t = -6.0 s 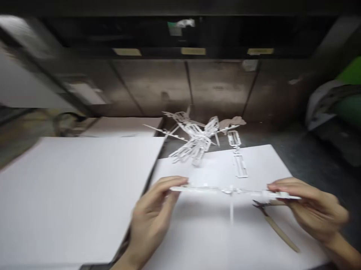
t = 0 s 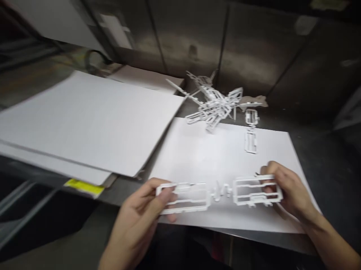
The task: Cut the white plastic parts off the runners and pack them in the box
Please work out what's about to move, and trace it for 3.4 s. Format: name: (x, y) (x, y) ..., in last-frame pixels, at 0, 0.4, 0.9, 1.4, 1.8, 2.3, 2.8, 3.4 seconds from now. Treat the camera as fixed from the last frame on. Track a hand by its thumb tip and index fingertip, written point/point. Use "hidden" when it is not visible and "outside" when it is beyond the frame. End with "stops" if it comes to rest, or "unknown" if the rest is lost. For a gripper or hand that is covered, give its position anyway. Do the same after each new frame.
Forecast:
beige-handled cutting pliers: (273, 197) (273, 197) (273, 197) (278, 191) (223, 230) (214, 236) (221, 229) (220, 216)
white plastic frames on runner: (221, 193) (218, 180) (195, 171) (197, 174) (202, 193) (205, 195) (209, 195) (214, 197)
left hand: (177, 187)/(173, 191) (165, 173)/(166, 164) (213, 221)/(214, 197) (174, 207)/(188, 195) (169, 215)/(182, 215) (175, 216)/(189, 212) (179, 215)/(192, 216) (188, 215)/(202, 212)
right hand: (274, 170)/(270, 187) (273, 175)/(275, 188) (231, 213)/(234, 228) (274, 198)/(274, 178) (218, 236)/(210, 206) (207, 239)/(197, 207) (210, 234)/(200, 208) (216, 227)/(214, 237)

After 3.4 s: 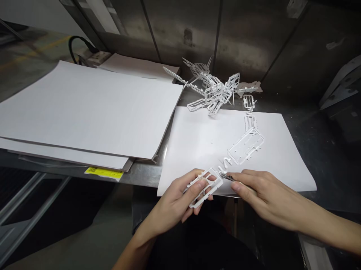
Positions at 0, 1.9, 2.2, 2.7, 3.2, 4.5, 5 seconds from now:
beige-handled cutting pliers: (231, 178) (259, 159) stops
white plastic frames on runner: (249, 113) (259, 116) (250, 134) (227, 166) (233, 175) (219, 171) (239, 176)
left hand: (207, 178)/(215, 179) (256, 130)/(254, 132) (244, 139)/(246, 133) (188, 155)/(184, 154) (180, 165)/(181, 162) (161, 170)/(159, 159) (174, 174)/(168, 161)

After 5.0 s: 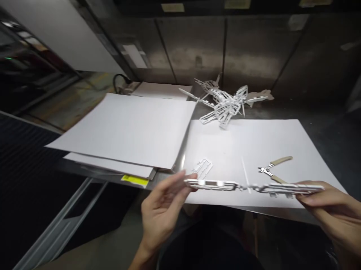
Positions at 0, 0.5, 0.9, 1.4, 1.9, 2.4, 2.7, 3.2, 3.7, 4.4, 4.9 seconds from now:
beige-handled cutting pliers: (273, 170) (273, 170) (273, 170) (275, 180) (252, 192) (246, 188) (245, 187) (244, 185) (261, 157) (264, 194) (258, 195)
white plastic frames on runner: (248, 187) (250, 187) (241, 178) (236, 170) (236, 171) (240, 175) (239, 175) (221, 189) (257, 158) (228, 182) (231, 186)
left hand: (187, 185)/(183, 173) (197, 194)/(206, 193) (211, 196)/(206, 172) (207, 192)/(199, 173) (208, 197)/(200, 182) (212, 200)/(205, 185) (215, 199)/(208, 186) (215, 196)/(208, 184) (215, 186)/(201, 167) (227, 192)/(218, 171) (231, 196)/(223, 175)
right hand: (296, 200)/(301, 202) (299, 192)/(318, 199) (286, 175)/(292, 163) (277, 182)/(268, 173) (248, 197)/(246, 198) (244, 191)/(256, 209) (243, 189)/(251, 206) (244, 188)/(256, 203) (256, 158)/(257, 156) (257, 194)/(260, 201) (249, 194)/(258, 208)

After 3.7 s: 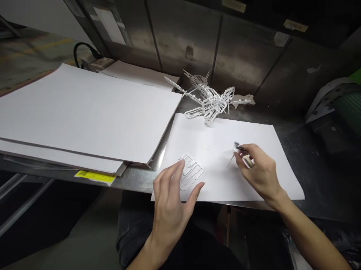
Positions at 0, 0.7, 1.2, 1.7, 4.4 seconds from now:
beige-handled cutting pliers: (244, 154) (243, 188) (238, 189) (233, 182) (257, 160)
white plastic frames on runner: (240, 155) (212, 177) (214, 181) (214, 181) hidden
left hand: (198, 182)/(186, 161) (210, 186)/(202, 166) (213, 191)/(207, 170) (214, 191)/(209, 170) (181, 184)/(177, 159)
right hand: (239, 155)/(240, 153) (237, 188)/(239, 195) (230, 188)/(237, 202) (231, 186)/(241, 202) (285, 185)/(289, 172)

